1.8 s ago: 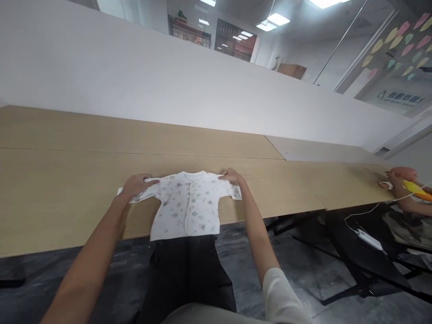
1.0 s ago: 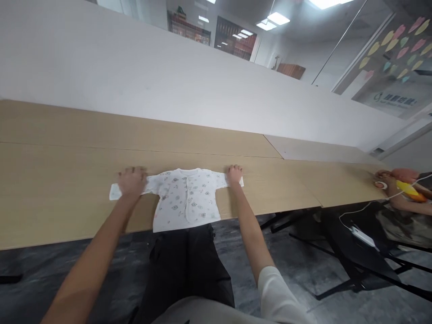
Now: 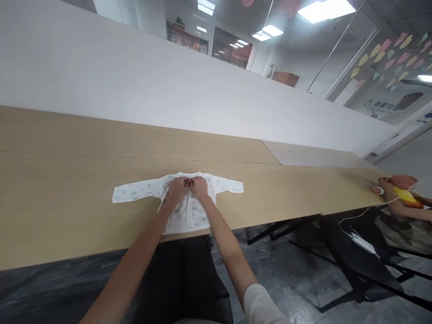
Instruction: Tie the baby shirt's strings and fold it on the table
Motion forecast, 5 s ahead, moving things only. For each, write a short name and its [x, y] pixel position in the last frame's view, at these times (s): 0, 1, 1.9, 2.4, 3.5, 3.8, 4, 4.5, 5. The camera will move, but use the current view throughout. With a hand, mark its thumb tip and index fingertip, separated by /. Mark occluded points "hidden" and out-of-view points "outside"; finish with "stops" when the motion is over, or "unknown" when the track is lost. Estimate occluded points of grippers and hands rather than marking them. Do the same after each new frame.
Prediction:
left hand: [187, 182]/[189, 182] [188, 183]/[190, 183] [186, 188]/[187, 192] [187, 192]/[186, 195] [190, 191]/[191, 191] [190, 191]/[190, 191] [189, 190]/[190, 191] [187, 204]/[185, 208] [188, 204]/[188, 205]
right hand: [191, 182]/[189, 182] [193, 183]/[190, 179] [193, 187]/[192, 189] [192, 194]/[190, 194] [189, 188]/[190, 192] [194, 190]/[193, 190] [195, 191]/[194, 188] [191, 206]/[189, 206] [192, 205]/[191, 206]

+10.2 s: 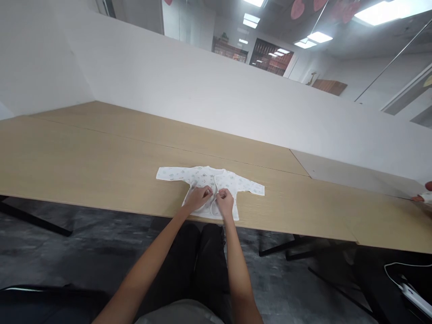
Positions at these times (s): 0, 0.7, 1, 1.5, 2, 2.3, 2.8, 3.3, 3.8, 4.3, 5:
left hand: [211, 193]/[211, 195] [212, 193]/[211, 195] [212, 193]/[211, 196] [190, 190]/[191, 190] [188, 191]/[189, 188] [208, 175]/[211, 176] [213, 176]/[214, 176] stops
right hand: [219, 195]/[219, 193] [218, 193]/[217, 194] [218, 193]/[217, 194] [240, 203]/[238, 204] [241, 200]/[238, 202] [222, 176]/[219, 179] [217, 177]/[213, 176] [220, 177]/[217, 173] [219, 175]/[218, 172] [217, 176]/[217, 172] [217, 176]/[218, 176]

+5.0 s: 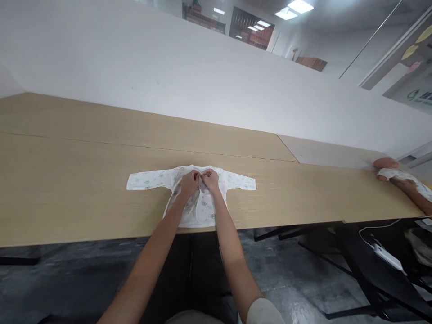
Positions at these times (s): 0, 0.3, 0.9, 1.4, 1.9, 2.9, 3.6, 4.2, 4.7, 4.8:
left hand: [198, 174]/[199, 175] [198, 174]/[199, 174] [197, 175]/[198, 173] [194, 183]/[200, 183] [201, 186]/[201, 186] [200, 184]/[201, 185] [200, 185]/[202, 185] [198, 184]/[199, 185] [195, 184]/[199, 181] [193, 184]/[198, 181]
right hand: [202, 176]/[204, 175] [204, 175]/[204, 174] [207, 174]/[205, 172] [200, 187]/[200, 186] [205, 185]/[203, 186] [204, 185]/[201, 185] [203, 186]/[201, 187] [204, 185]/[202, 185] [204, 184]/[201, 184] [199, 190]/[200, 193]

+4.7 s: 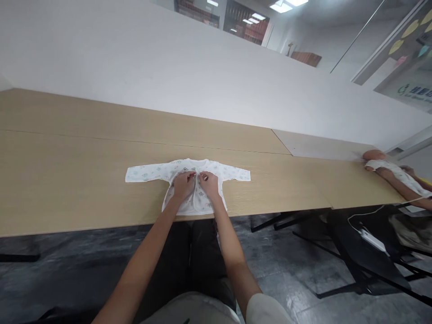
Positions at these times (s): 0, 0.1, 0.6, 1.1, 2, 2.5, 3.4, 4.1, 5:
left hand: [192, 176]/[196, 174] [190, 176]/[195, 174] [191, 179]/[196, 178] [198, 190]/[198, 190] stops
right hand: [201, 176]/[198, 176] [196, 181]/[197, 185] [199, 189]/[199, 189] [202, 189]/[203, 186] [202, 187]/[201, 184] [200, 189]/[199, 183] [200, 190]/[205, 187] [199, 190]/[200, 189] [199, 189]/[198, 188]

